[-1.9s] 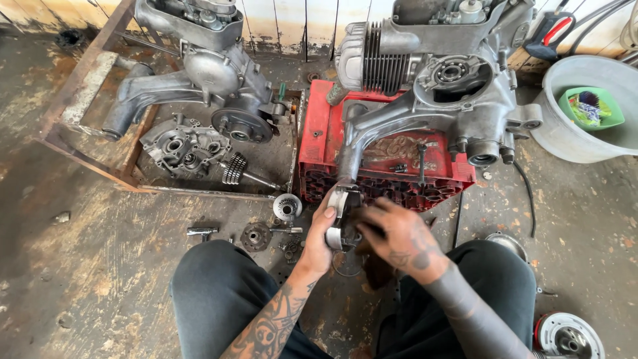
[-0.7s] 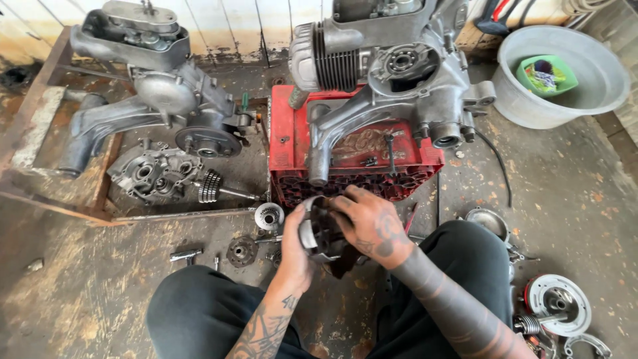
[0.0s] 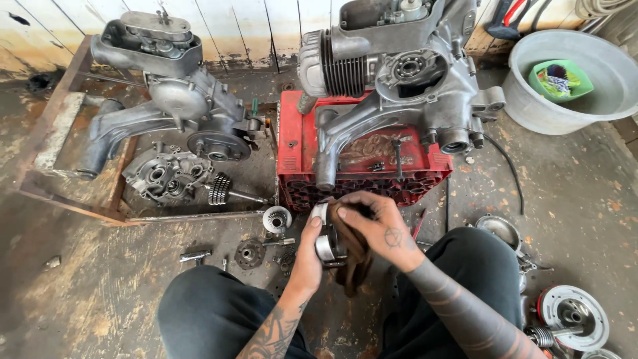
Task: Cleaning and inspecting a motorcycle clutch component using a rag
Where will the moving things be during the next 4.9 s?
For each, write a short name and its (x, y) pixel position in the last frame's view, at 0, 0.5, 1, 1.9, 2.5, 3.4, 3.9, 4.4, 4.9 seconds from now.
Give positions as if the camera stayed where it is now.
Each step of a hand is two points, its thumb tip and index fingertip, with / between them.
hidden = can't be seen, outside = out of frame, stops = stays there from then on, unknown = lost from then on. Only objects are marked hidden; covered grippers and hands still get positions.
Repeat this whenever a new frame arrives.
round metal clutch basket: (327, 232) (313, 228) stops
brown rag: (352, 247) (347, 261) (340, 270) (342, 266) (343, 266) (345, 267) (338, 269) (339, 229) (342, 276)
left hand: (328, 214)/(328, 197) (301, 222)/(314, 193) (299, 222)/(314, 191) (290, 212)/(317, 202) (297, 222)/(316, 191) (289, 227)/(310, 189) (298, 229)/(314, 190) (307, 232)/(323, 191) (308, 229)/(315, 194)
right hand: (338, 213)/(339, 207) (332, 236)/(328, 228) (330, 251)/(325, 241) (332, 242)/(331, 235) (330, 247)/(325, 244) (330, 239)/(330, 235) (329, 254)/(322, 248) (344, 219)/(335, 212) (334, 246)/(327, 236)

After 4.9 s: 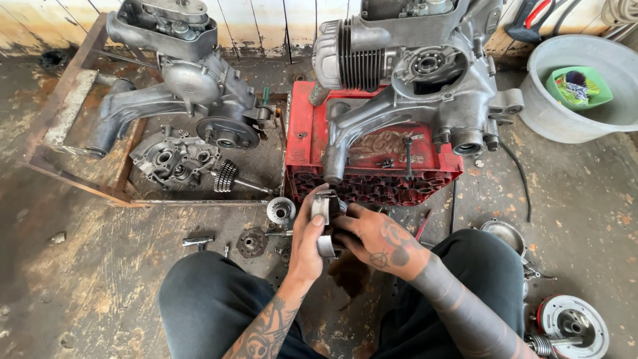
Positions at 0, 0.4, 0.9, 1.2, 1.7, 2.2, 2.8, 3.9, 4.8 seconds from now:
round metal clutch basket: (326, 223) (329, 221) (313, 212) (316, 214) (320, 214) (318, 217) (323, 220) (328, 232) (320, 227)
brown rag: (350, 269) (347, 242) (353, 243) (343, 257) (344, 265) (361, 238) (340, 259) (340, 267) (340, 266)
left hand: (320, 220)/(328, 186) (320, 216)/(327, 184) (295, 193)/(309, 188) (311, 195)/(315, 180) (316, 203)/(322, 176) (308, 210)/(323, 176) (327, 242)/(328, 184) (312, 230)/(337, 188) (305, 206)/(325, 185)
right hand: (344, 239)/(337, 229) (347, 239)/(340, 224) (347, 218)/(337, 216) (335, 237)/(328, 226) (347, 253)/(323, 238) (354, 210)/(347, 208) (341, 250)/(331, 240) (332, 257)/(331, 259) (350, 256)/(329, 251)

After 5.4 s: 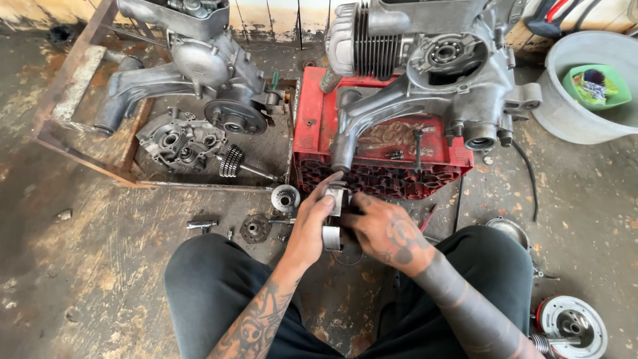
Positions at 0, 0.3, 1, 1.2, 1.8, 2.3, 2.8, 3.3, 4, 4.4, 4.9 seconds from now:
round metal clutch basket: (336, 217) (332, 216) (334, 213) (338, 216) (339, 212) (334, 213) (335, 212) (330, 204) (327, 202) (340, 210) (332, 209)
brown rag: (351, 237) (350, 250) (346, 227) (353, 244) (356, 228) (351, 225) (355, 225) (370, 220) (343, 246) (352, 254) (351, 251)
left hand: (333, 200)/(344, 172) (326, 194)/(341, 171) (332, 181)/(333, 175) (342, 184)/(343, 181) (347, 182)/(342, 182) (334, 182)/(346, 184) (345, 182)/(343, 181) (312, 180)/(340, 178) (304, 183)/(336, 186) (330, 201)/(354, 176) (322, 212)/(342, 165)
right hand: (355, 228)/(345, 227) (357, 229)/(341, 228) (357, 231)/(346, 218) (357, 230)/(347, 218) (359, 229)/(348, 218) (355, 215)/(352, 203) (354, 215)/(349, 202) (364, 200)/(366, 186) (343, 231)/(330, 229) (340, 232)/(330, 230) (353, 223)/(340, 222)

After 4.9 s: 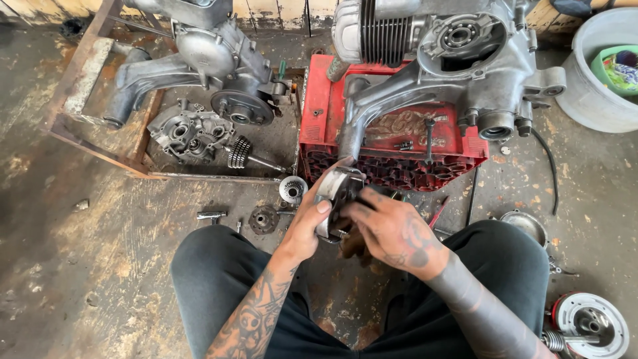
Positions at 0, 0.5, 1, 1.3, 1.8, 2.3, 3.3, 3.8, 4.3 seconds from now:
round metal clutch basket: (337, 202) (338, 201) (342, 204) (348, 203) (349, 206) (345, 203) (338, 198) (334, 199) (333, 199)
brown rag: (356, 245) (357, 253) (357, 241) (362, 250) (363, 242) (363, 232) (357, 229) (356, 246) (358, 236)
left hand: (325, 206)/(348, 157) (336, 216)/(353, 157) (345, 213)/(352, 162) (352, 212)/(355, 162) (356, 214)/(359, 166) (353, 213)/(354, 165) (344, 204)/(342, 163) (335, 202)/(337, 159) (334, 204)/(340, 155)
right hand: (359, 217)/(345, 216) (361, 218)/(350, 219) (353, 231)/(342, 222) (356, 225)/(354, 211) (354, 240)/(350, 224) (358, 232)/(347, 223) (348, 227)/(345, 214) (351, 226)/(344, 217) (355, 219)/(348, 209)

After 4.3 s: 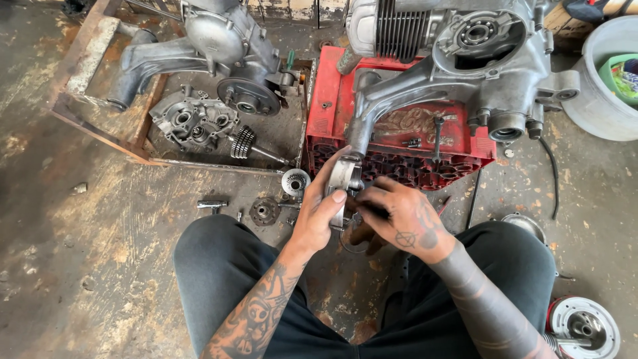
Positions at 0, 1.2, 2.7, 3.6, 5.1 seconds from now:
round metal clutch basket: (344, 192) (363, 209) (353, 202) (349, 201) (355, 197)
brown rag: (366, 231) (389, 226) (385, 196) (368, 240) (366, 252)
left hand: (347, 198)/(352, 149) (345, 184)/(366, 174) (340, 192)/(367, 174) (333, 193)/(364, 157) (354, 189)/(361, 163)
right hand: (364, 214)/(357, 204) (378, 186)/(380, 180) (374, 200)/(372, 192) (360, 226)/(355, 224) (360, 226)/(360, 218)

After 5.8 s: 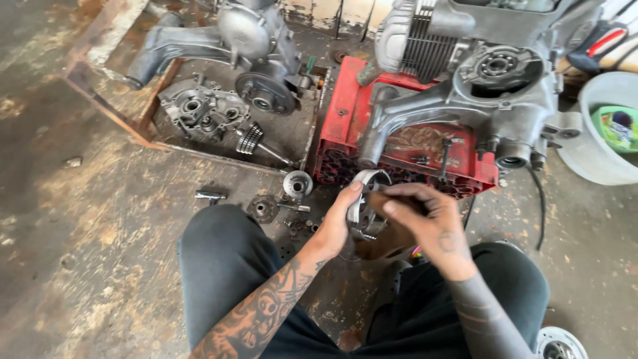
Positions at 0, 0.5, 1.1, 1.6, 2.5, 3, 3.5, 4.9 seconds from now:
brown rag: (387, 233) (369, 251) (386, 238) (374, 254) (376, 244) (369, 251) (369, 257) (369, 236)
left hand: (365, 180)/(373, 178) (371, 196)/(381, 178) (342, 173)/(360, 169) (371, 193)/(385, 195) (377, 195)/(377, 185) (375, 183)/(368, 172) (377, 196)/(375, 169) (361, 189)/(381, 172)
right hand: (384, 208)/(385, 196) (365, 216)/(372, 207) (388, 207)/(383, 201) (379, 212)/(377, 199) (378, 207)/(380, 196) (373, 228)/(372, 222) (371, 234)/(369, 231) (380, 209)/(369, 213)

